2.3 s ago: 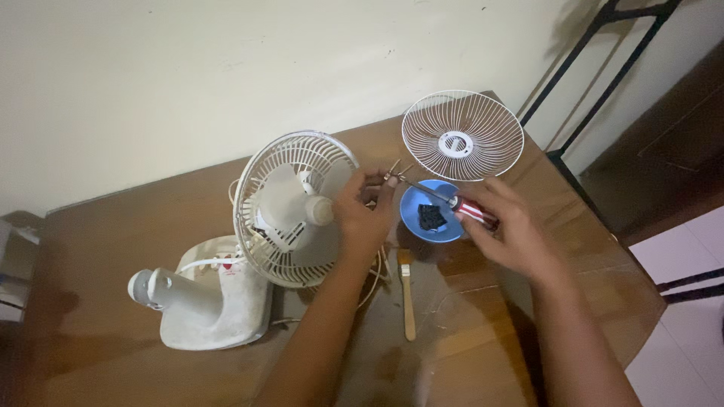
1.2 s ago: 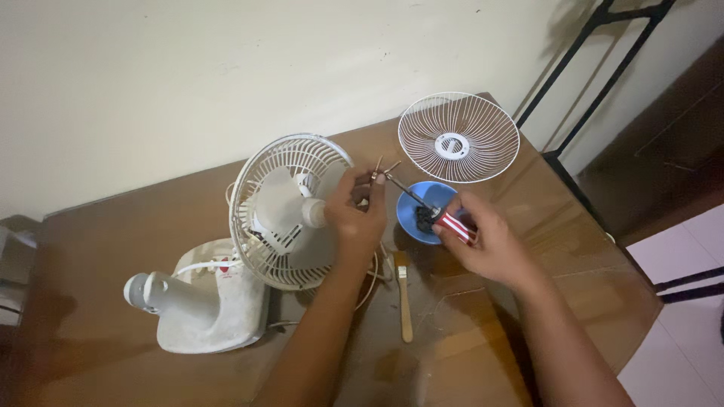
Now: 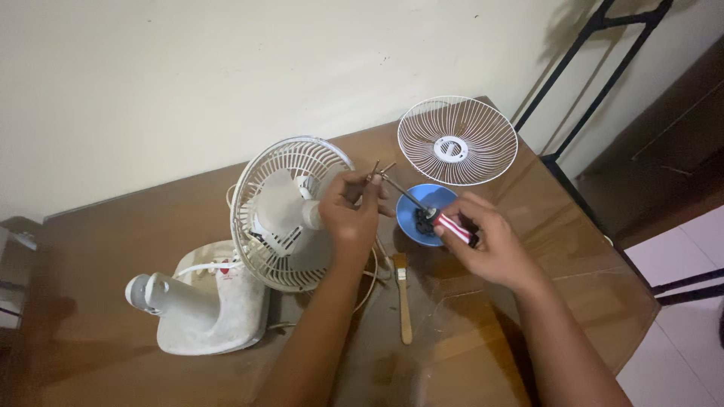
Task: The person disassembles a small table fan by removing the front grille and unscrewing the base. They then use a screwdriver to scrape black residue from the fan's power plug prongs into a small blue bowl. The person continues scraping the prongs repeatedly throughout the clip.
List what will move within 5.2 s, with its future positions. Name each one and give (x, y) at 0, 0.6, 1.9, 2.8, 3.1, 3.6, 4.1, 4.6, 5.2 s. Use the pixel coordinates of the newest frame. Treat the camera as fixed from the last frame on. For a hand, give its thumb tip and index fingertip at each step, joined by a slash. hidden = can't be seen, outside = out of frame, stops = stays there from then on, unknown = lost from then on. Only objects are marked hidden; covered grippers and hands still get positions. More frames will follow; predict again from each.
right hand: (439, 230)/(442, 222) (437, 234)/(445, 223) (433, 230)/(449, 220) (437, 231)/(436, 222) (431, 235)/(449, 226) (433, 237)/(447, 224) (434, 237)/(444, 234) (433, 232)/(435, 238) (429, 235)/(444, 224)

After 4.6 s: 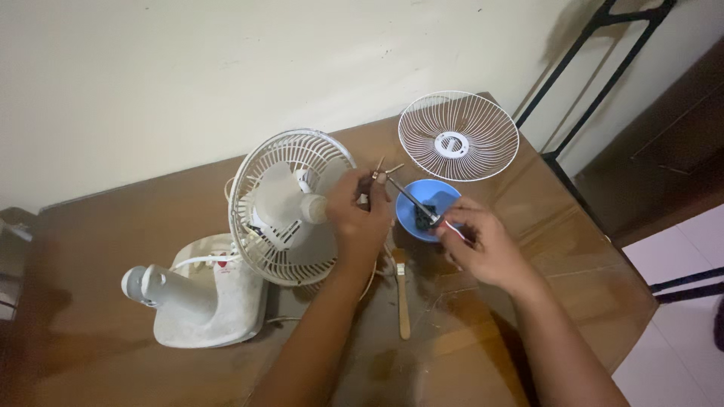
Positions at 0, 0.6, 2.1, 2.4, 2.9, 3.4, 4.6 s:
screwdriver with red and white striped handle: (434, 218) (432, 218) (438, 216) (435, 214) (435, 217) (441, 222) (454, 224)
power plug with metal prongs on a cord: (373, 179) (373, 179) (377, 178) (373, 177) (374, 178) (382, 182) (395, 186)
left hand: (384, 178)/(379, 177) (381, 178)/(376, 175) (385, 179)/(382, 174) (382, 175)/(378, 171) (382, 176)/(378, 171) (391, 182)/(383, 181) (402, 187)/(395, 187)
right hand: (435, 231)/(436, 237) (431, 233)/(446, 223) (436, 233)/(453, 223) (439, 233)/(439, 223) (436, 236)/(443, 231) (443, 238)/(458, 228) (458, 244)/(466, 244)

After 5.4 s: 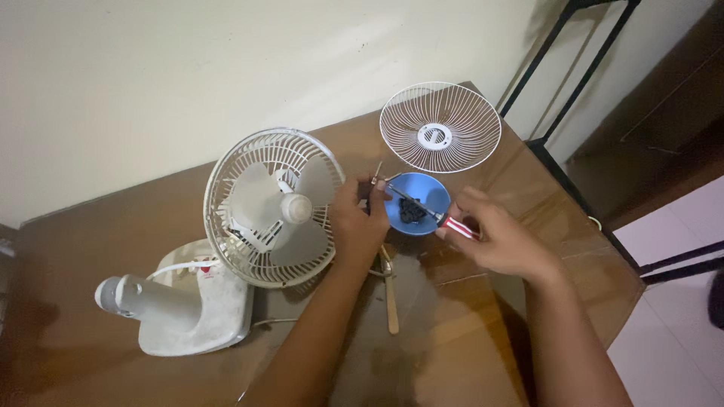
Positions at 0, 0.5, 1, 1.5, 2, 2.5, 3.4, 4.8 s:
screwdriver with red and white striped handle: (438, 217) (436, 216) (435, 215) (444, 212) (448, 193) stops
power plug with metal prongs on a cord: (373, 184) (374, 183) (373, 182) (377, 186) (404, 196) stops
left hand: (381, 184)/(378, 183) (382, 183)/(378, 183) (383, 182)/(378, 182) (386, 188)/(382, 188) (411, 200)/(409, 192) (419, 202)/(409, 184) (408, 203)/(404, 189) (407, 201)/(404, 189)
right hand: (438, 232)/(450, 226) (441, 230)/(443, 231) (437, 234)/(439, 217) (448, 233)/(444, 215) (431, 207)/(432, 190) (432, 204)/(432, 195) (434, 200)/(436, 193) (441, 202)/(439, 194)

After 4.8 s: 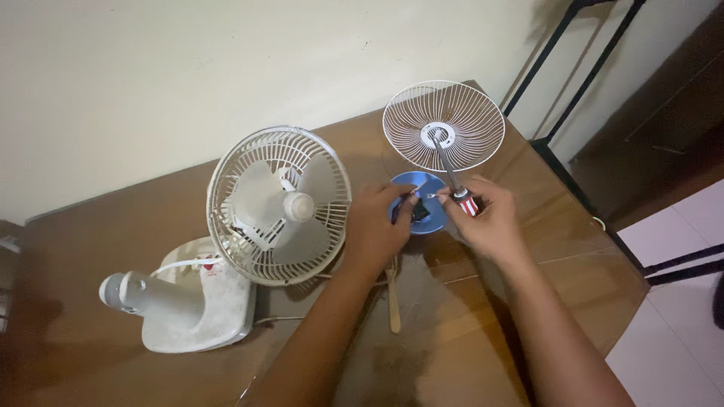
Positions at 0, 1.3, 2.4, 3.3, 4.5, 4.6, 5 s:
screwdriver with red and white striped handle: (455, 188) (446, 202) (442, 195) (437, 211) stops
power plug with metal prongs on a cord: (411, 193) (399, 187) (384, 185) stops
left hand: (411, 201)/(407, 188) (405, 193)/(399, 183) (392, 187)/(384, 179) (389, 187)/(382, 177) (391, 183)/(387, 173) (390, 183)/(387, 172) (385, 184)/(384, 177)
right hand: (445, 201)/(443, 194) (440, 219)/(444, 213) (436, 214)/(434, 209) (435, 229)/(434, 213) (443, 231)/(438, 232) (445, 230)/(431, 228) (443, 227)/(430, 217)

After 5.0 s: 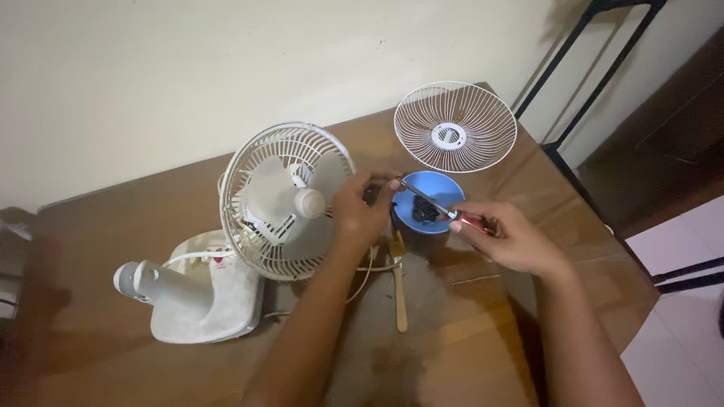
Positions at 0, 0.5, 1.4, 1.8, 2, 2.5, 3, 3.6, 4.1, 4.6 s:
left hand: (395, 183)/(395, 175) (400, 187)/(398, 179) (400, 189)/(396, 194) (396, 186)/(394, 191) (396, 185)/(394, 188) (395, 189)/(391, 183) (392, 187)/(392, 188) stops
right hand: (452, 227)/(439, 217) (457, 231)/(450, 213) (461, 231)/(456, 208) (461, 230)/(456, 220) (457, 225)/(461, 215) (465, 222)/(465, 207) (464, 222)/(471, 211) (464, 220)/(477, 204) (462, 220)/(474, 206) (465, 219)/(467, 199)

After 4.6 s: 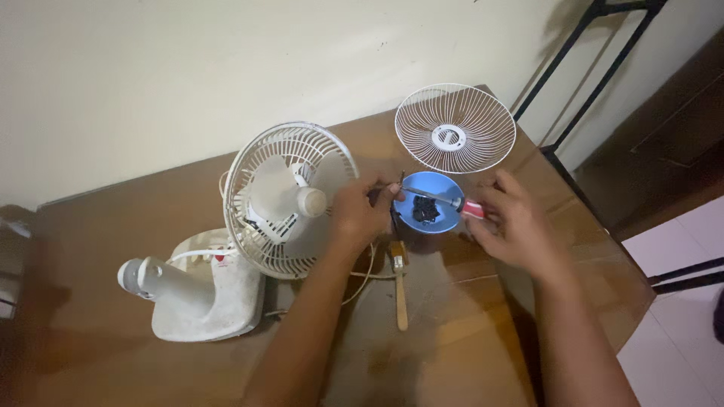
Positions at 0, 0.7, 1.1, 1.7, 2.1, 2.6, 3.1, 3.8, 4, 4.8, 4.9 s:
screwdriver with red and white striped handle: (457, 203) (455, 203) (459, 204) (460, 203) (459, 201) (445, 206) (436, 212) stops
power plug with metal prongs on a cord: (396, 187) (399, 183) (401, 184) (402, 187) (402, 186) (389, 181) (381, 176) stops
left hand: (395, 189)/(394, 189) (396, 187)/(394, 175) (405, 189)/(400, 182) (403, 191)/(400, 182) (402, 193)/(400, 183) (393, 182)/(390, 172) (382, 178)/(380, 174) stops
right hand: (467, 219)/(469, 199) (465, 219)/(469, 200) (466, 220)/(478, 206) (471, 218)/(477, 204) (466, 217)/(467, 199) (451, 223)/(453, 202) (440, 229)/(449, 223) (434, 228)/(442, 217) (441, 229)/(443, 222) (433, 224)/(450, 214) (437, 226)/(438, 213)

